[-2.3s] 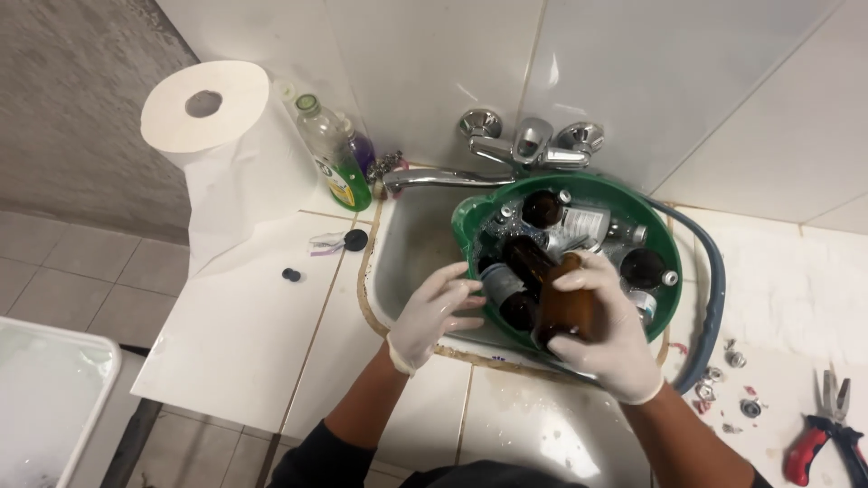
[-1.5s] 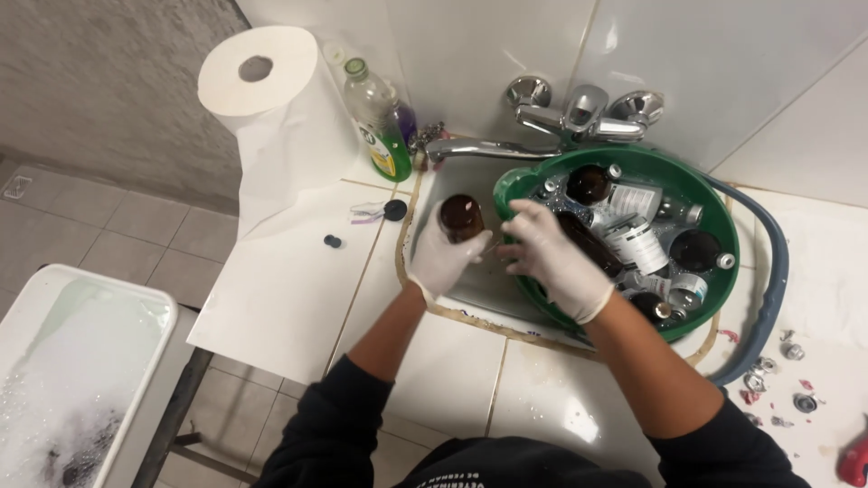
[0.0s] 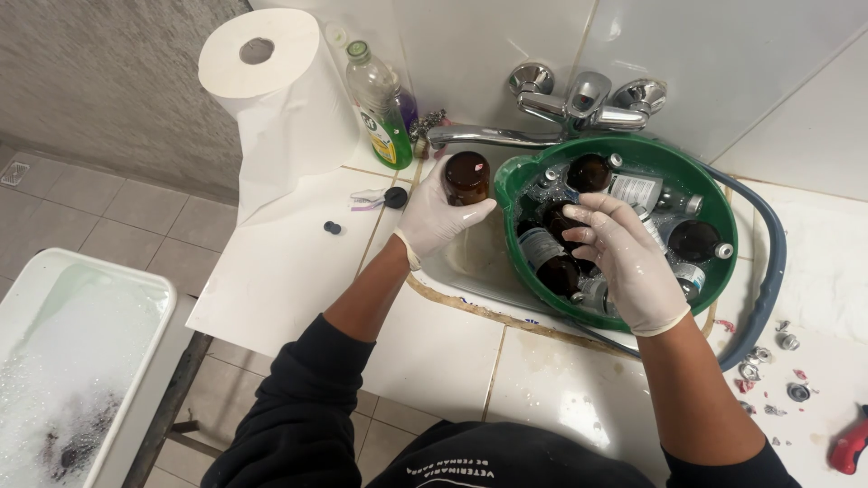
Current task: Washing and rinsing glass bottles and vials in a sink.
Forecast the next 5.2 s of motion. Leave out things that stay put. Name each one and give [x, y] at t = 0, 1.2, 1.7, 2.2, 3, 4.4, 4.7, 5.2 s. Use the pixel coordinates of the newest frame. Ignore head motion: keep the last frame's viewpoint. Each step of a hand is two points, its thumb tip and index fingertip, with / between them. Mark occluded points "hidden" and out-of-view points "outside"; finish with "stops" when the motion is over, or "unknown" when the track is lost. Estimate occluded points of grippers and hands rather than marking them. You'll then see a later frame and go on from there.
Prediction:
unlabeled amber glass bottle: [467, 180] [467, 184] [455, 197] [487, 254] [547, 175] hidden hidden hidden
left hand: [491, 203]/[480, 164] [493, 210]/[483, 172] [480, 214]/[466, 180] [495, 278]/[498, 247] [504, 265]/[529, 236] [518, 288]/[544, 262] stops
right hand: [597, 217]/[581, 198] [584, 222]/[563, 206] [591, 227]/[571, 211] [525, 217]/[511, 232] [548, 170]/[564, 159] [549, 207]/[545, 202] [544, 210]/[540, 202] [549, 210]/[547, 207]

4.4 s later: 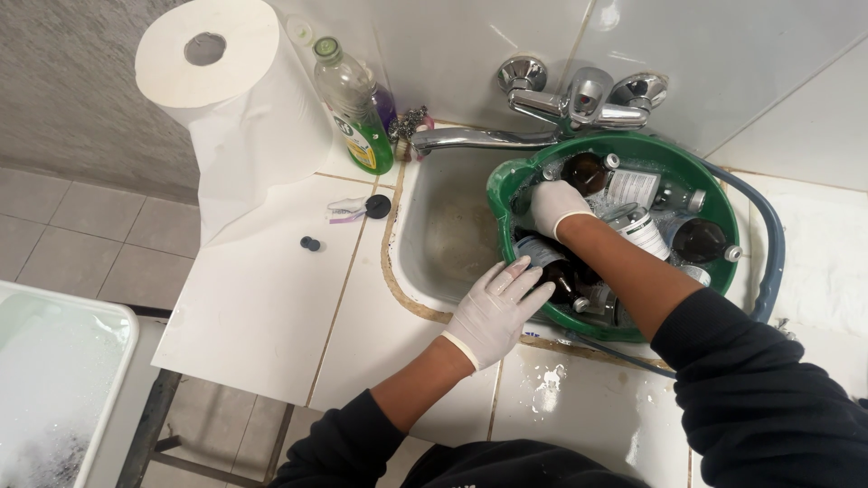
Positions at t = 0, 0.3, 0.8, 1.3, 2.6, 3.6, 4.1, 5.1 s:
unlabeled amber glass bottle: hidden hidden hidden hidden hidden hidden [555, 183] [573, 267]
left hand: [520, 311]/[547, 283] [520, 312]/[547, 283] [519, 312]/[546, 284] [520, 312]/[547, 284] [522, 312]/[546, 285] [522, 311]/[547, 285] [534, 303]/[555, 267] [585, 283]/[591, 266]
right hand: [541, 211]/[536, 205] [536, 216]/[532, 206] [541, 214]/[538, 211] [541, 214]/[541, 212] [541, 216]/[543, 214] [526, 212]/[529, 197] [565, 174]/[575, 156] [558, 317]/[582, 244]

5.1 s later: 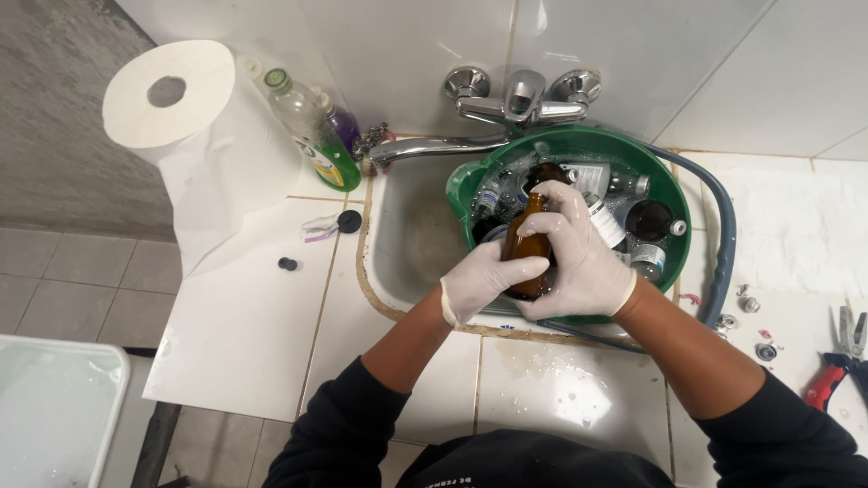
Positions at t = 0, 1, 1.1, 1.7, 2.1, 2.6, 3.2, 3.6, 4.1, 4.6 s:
unlabeled amber glass bottle: [528, 249] [624, 177] [565, 233] [592, 175] [588, 175] [535, 210] [416, 210] [410, 198] [412, 192] [401, 211]
left hand: [541, 264]/[549, 248] [438, 239]/[446, 240] [440, 244]/[446, 243] [435, 246]/[442, 241] [436, 256]/[441, 248] [480, 272]/[443, 220] [440, 224]/[424, 199] [437, 216]/[425, 194] [438, 212]/[424, 181] [433, 229]/[413, 202]
right hand: [518, 298]/[526, 224] [591, 215]/[601, 185] [568, 236]/[579, 206] [568, 207]/[576, 177] [578, 200]/[583, 172] [535, 215]/[533, 187] [491, 197]/[462, 201] [508, 208]/[476, 213] [509, 210]/[475, 219] [522, 215]/[488, 221]

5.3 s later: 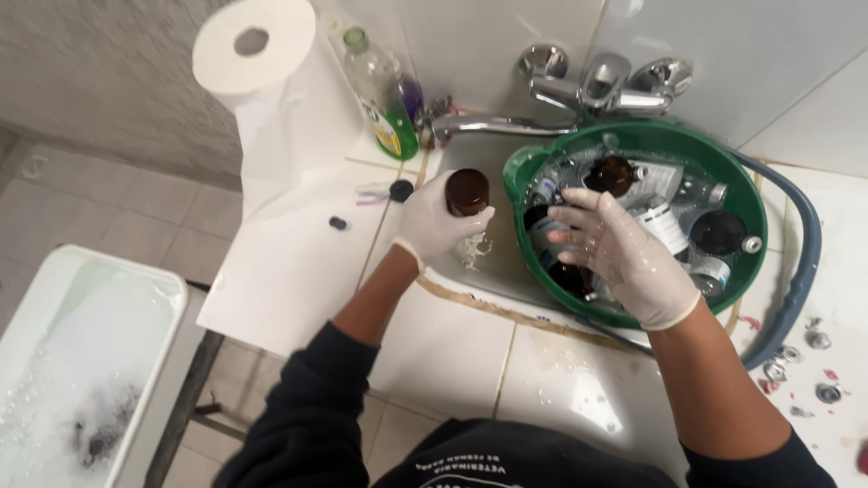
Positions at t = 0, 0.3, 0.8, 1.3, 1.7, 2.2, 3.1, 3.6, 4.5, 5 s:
unlabeled amber glass bottle: [467, 195] [462, 199] [464, 198] [451, 214] [488, 208] [556, 187] hidden hidden hidden hidden
left hand: [490, 213]/[471, 190] [487, 213]/[471, 186] [488, 219]/[474, 193] [452, 217]/[456, 199] [460, 201]/[492, 196] [560, 292]/[553, 256] [572, 301]/[564, 260] stops
right hand: [608, 200]/[563, 197] [615, 200]/[569, 197] [600, 205]/[558, 205] [514, 245]/[509, 220] [524, 227]/[531, 201] [561, 174]/[569, 162] [558, 196]/[561, 193] [557, 198]/[561, 194] [559, 199]/[562, 197] [549, 196]/[554, 189]

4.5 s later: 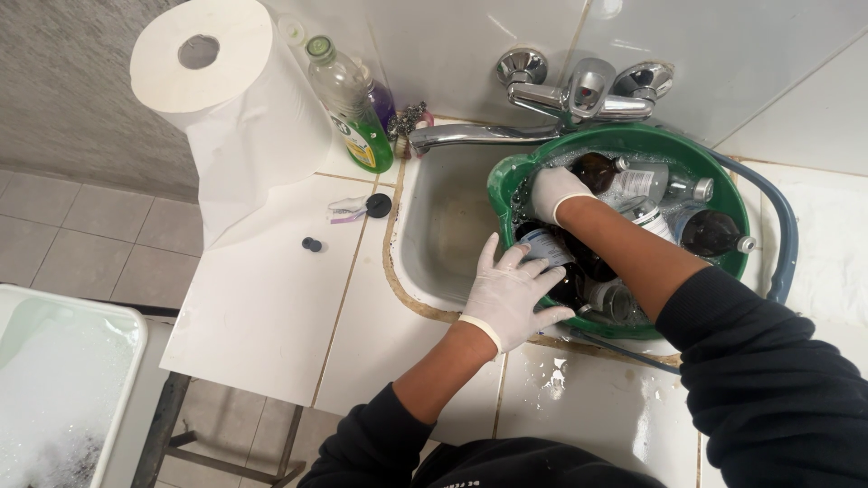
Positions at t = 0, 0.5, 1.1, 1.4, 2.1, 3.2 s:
unlabeled amber glass bottle: hidden hidden [585, 210] [591, 211] [612, 241] [586, 255]
left hand: [570, 314]/[559, 270] [571, 313]/[559, 270] [607, 251]/[557, 170] [604, 239]/[594, 231] [521, 192]/[534, 190] [463, 241]/[463, 235]
right hand: [543, 200]/[545, 197] [534, 199]/[538, 191] [607, 179]/[604, 168] [602, 240]/[613, 159] [615, 234]/[651, 182] [598, 251]/[604, 205]

